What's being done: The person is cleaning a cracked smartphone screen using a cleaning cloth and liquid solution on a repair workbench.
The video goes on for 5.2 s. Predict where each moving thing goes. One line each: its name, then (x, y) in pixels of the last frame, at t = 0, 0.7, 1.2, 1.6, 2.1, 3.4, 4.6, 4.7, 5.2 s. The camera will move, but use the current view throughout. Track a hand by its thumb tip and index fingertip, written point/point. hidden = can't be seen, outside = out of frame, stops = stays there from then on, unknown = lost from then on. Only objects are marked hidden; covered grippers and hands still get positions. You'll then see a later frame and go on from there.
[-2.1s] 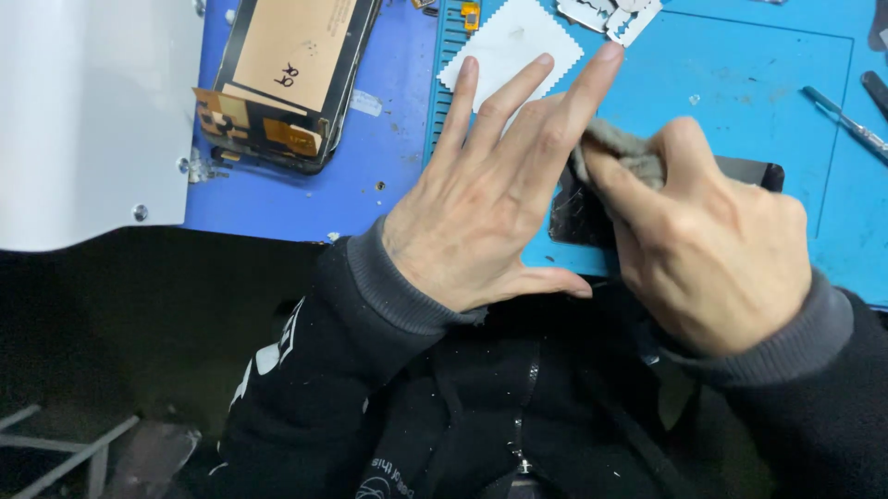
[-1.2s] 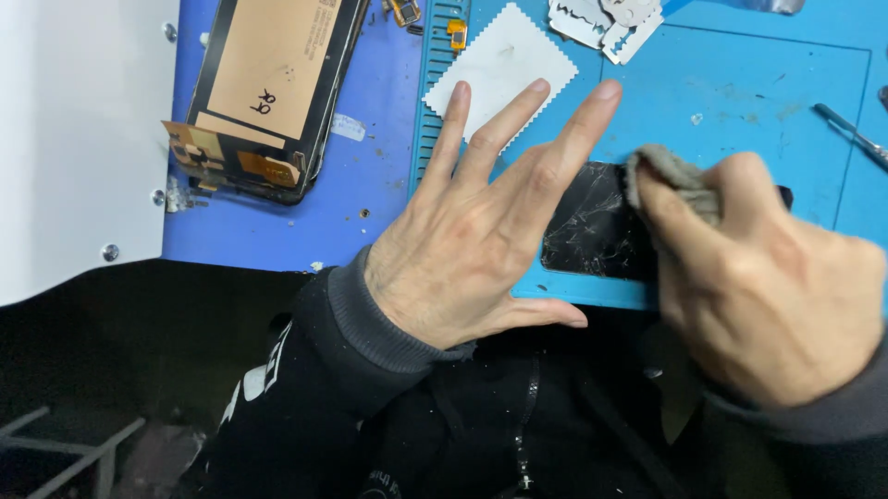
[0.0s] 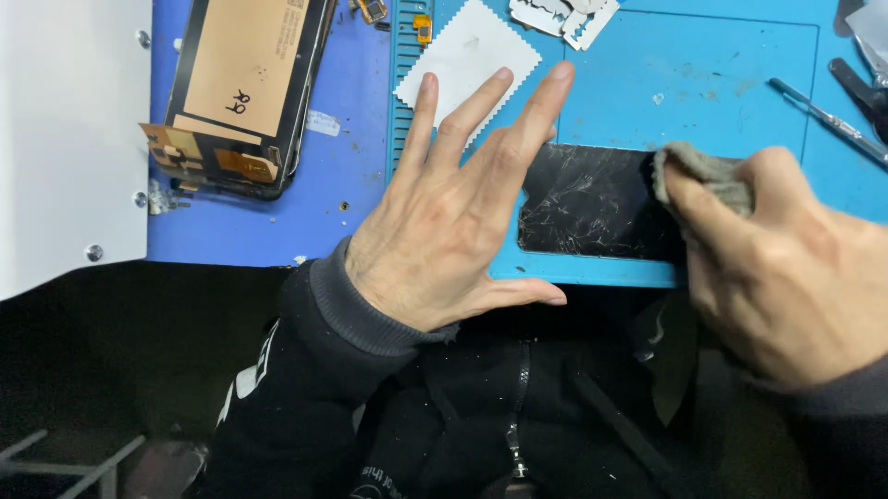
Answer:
gray cleaning rag: (701, 175) (659, 256) (774, 178) (726, 254) (761, 267) outside stops
small folded white wipe: (873, 30) (873, 30) (873, 30) (873, 30) (873, 30) (882, 0) (808, 113) (594, 175) (467, 159)
left hand: (555, 312)/(542, 102) (558, 312)/(552, 95) (560, 305)/(556, 83) (564, 296)/(560, 74) (560, 297)/(552, 66) (549, 288)/(572, 208) (551, 270)/(578, 191) (544, 282)/(562, 168) (403, 191)/(399, 167)
right hand: (684, 267)/(657, 200) (695, 290)/(671, 228) (757, 240)/(744, 179) (742, 282)/(717, 226) (744, 298)/(722, 234) outside (835, 135)/(861, 50) (633, 219)/(639, 141) (529, 105)/(502, 51)

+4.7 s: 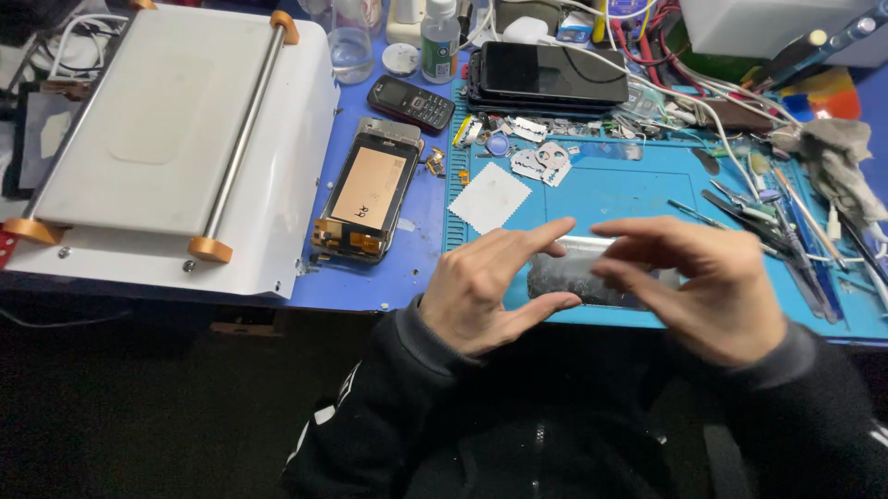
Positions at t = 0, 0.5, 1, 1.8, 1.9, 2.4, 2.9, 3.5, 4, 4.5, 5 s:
small folded white wipe: (588, 249) (527, 233) (417, 192) (439, 187) (442, 191) (438, 192) (451, 239) (450, 231) (496, 263) (571, 310) (565, 258)
clear spray bottle: (348, 47) (348, 47) (336, 48) (517, 307) (507, 296) (506, 281) (394, 48) (331, 57) (345, 44) stops
left hand: (572, 302)/(572, 229) (495, 241)/(492, 231) (386, 212)/(386, 190) (388, 199)/(405, 175) (391, 201)/(409, 178) (389, 206)/(404, 178) (416, 227)/(416, 217) (413, 220)/(403, 224) (474, 226)/(455, 236) (576, 309)/(536, 296) (538, 266)/(545, 243)
right hand: (616, 270)/(608, 227) (549, 212)/(533, 189) outside (477, 290)/(455, 259) (469, 256)/(447, 241) (454, 222)/(465, 248) outside (314, 13)/outside (514, 287)/(507, 212) (584, 288)/(578, 278) (576, 316)/(573, 278)

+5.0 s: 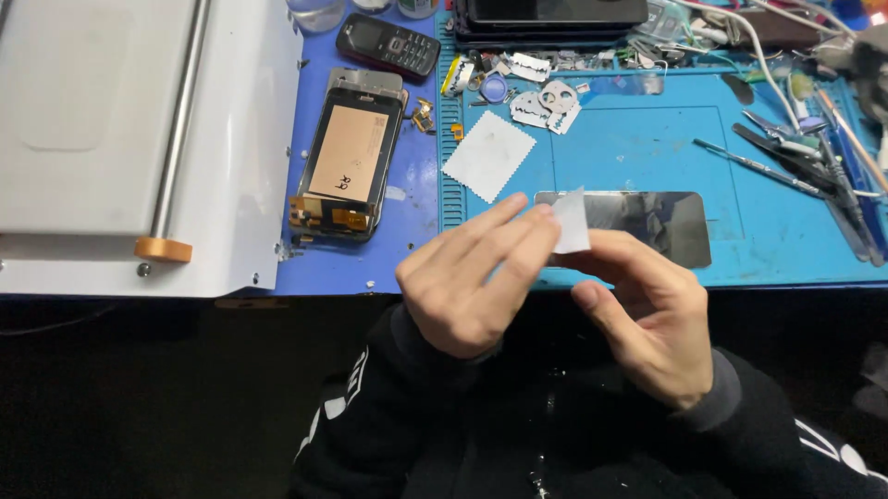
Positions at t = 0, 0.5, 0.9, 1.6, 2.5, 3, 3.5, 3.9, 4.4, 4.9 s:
small folded white wipe: (569, 223) (639, 220) (615, 249) (575, 260) (561, 226) (558, 221) (532, 249) (531, 248) (541, 231) (570, 233)
left hand: (539, 238)/(545, 214) (583, 281)/(585, 230) (557, 279)/(553, 193) (560, 299)/(553, 193) (567, 339)/(520, 173) (564, 339)/(520, 173) (566, 335)/(515, 174) (562, 329)/(517, 174) (564, 338)/(518, 176) (569, 340)/(520, 177)
right hand: (583, 284)/(578, 242) (667, 230)/(653, 199) (638, 295)/(618, 256) (598, 313)/(578, 246) (574, 300)/(547, 246) (561, 297)/(541, 240) (545, 304)/(527, 236) (535, 313)/(523, 233) (543, 332)/(532, 240) (577, 324)/(558, 251)

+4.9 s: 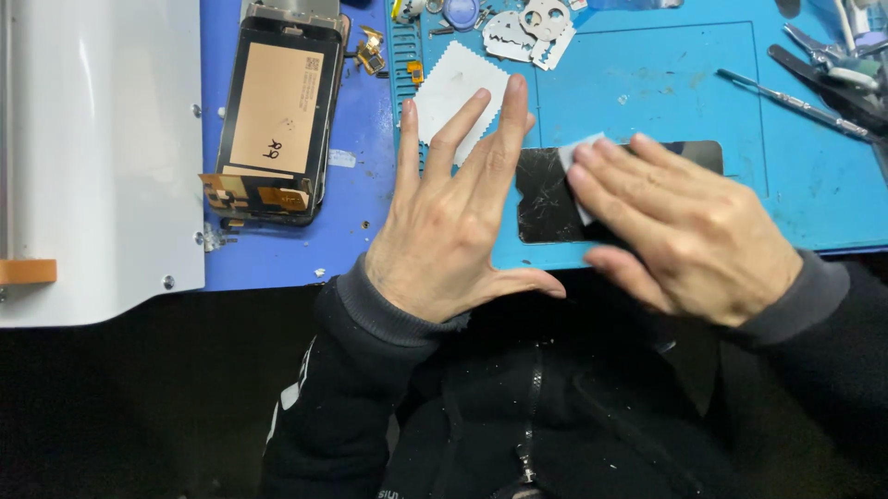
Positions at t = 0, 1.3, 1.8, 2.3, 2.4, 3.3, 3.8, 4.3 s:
small folded white wipe: (580, 169) (692, 194) (582, 171) (676, 153) (563, 163) (745, 209) (680, 176) (543, 210)
left hand: (571, 301)/(515, 96) (570, 305)/(520, 96) (567, 293)/(524, 90) (574, 295)/(532, 88) (570, 286)/(537, 92) (582, 296)/(537, 91) (572, 297)/(547, 104) (562, 299)/(537, 110)
right hand: (582, 282)/(563, 194) (690, 274)/(679, 204) (567, 242)/(588, 151) (615, 223)/(652, 141) (553, 240)/(585, 149) (692, 293)/(721, 210) (644, 261)/(677, 168) (549, 282)/(551, 193)

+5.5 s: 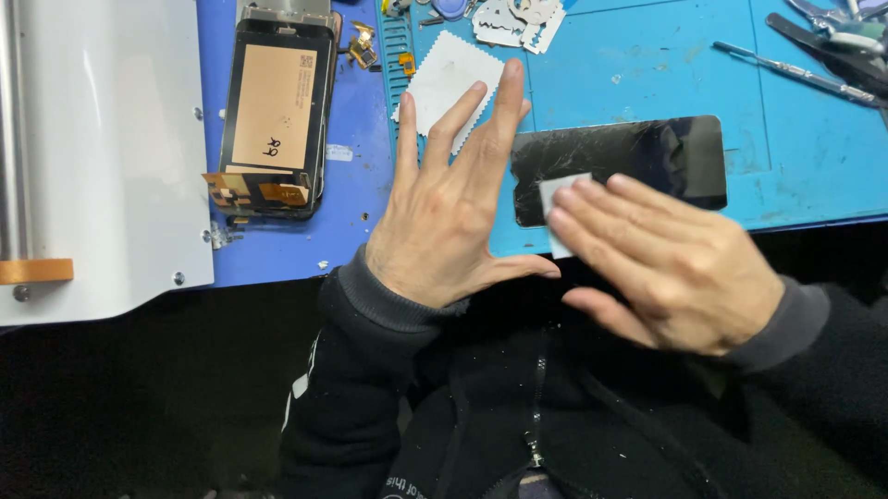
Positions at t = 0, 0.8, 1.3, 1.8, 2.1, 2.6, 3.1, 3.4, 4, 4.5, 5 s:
small folded white wipe: (563, 205) (542, 162) (524, 197) (518, 188) (520, 136) (543, 195) (526, 215) (571, 184) (665, 197) (708, 138) (581, 142)
left hand: (558, 282)/(507, 86) (559, 274)/(496, 79) (559, 276)/(493, 84) (560, 285)/(488, 83) (559, 276)/(481, 77) (558, 284)/(488, 82) (558, 286)/(492, 84) (560, 289)/(494, 85) (560, 288)/(497, 80) stops
right hand: (580, 266)/(572, 182) (544, 258)/(525, 180) (538, 258)/(521, 179) (528, 250)/(512, 167) (515, 248)/(507, 157) (551, 274)/(537, 189) (559, 268)/(534, 202) (578, 264)/(557, 200) (676, 249)/(671, 184) (679, 216)/(691, 145) (565, 231)/(582, 139)

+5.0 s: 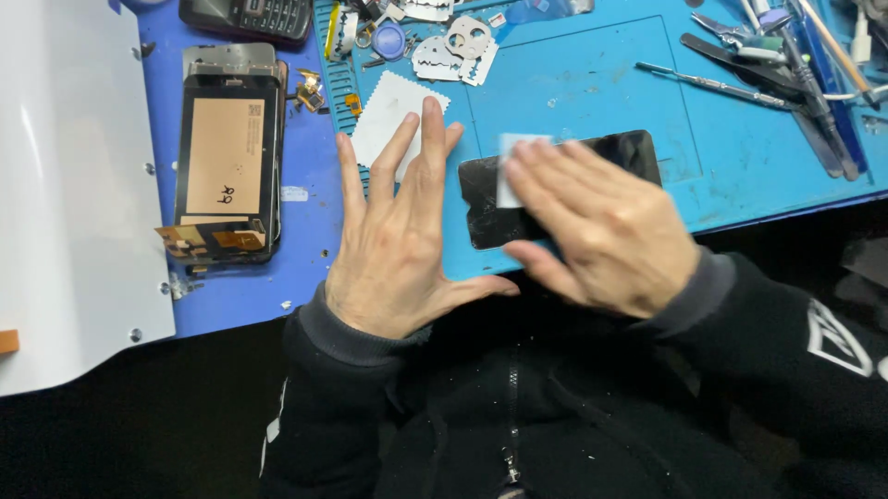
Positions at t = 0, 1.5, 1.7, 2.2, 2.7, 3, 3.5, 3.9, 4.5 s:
small folded white wipe: (519, 164) (619, 203) (593, 170) (483, 195) (475, 174) (471, 199) (476, 166) (471, 220) (488, 196)
right hand: (516, 246)/(520, 160) (612, 263)/(623, 193) (577, 251)/(585, 171) (493, 275)/(477, 195) (495, 263)/(474, 187) (491, 270)/(466, 201) (485, 260)/(468, 187) (485, 273)/(465, 204) (490, 250)/(475, 196)

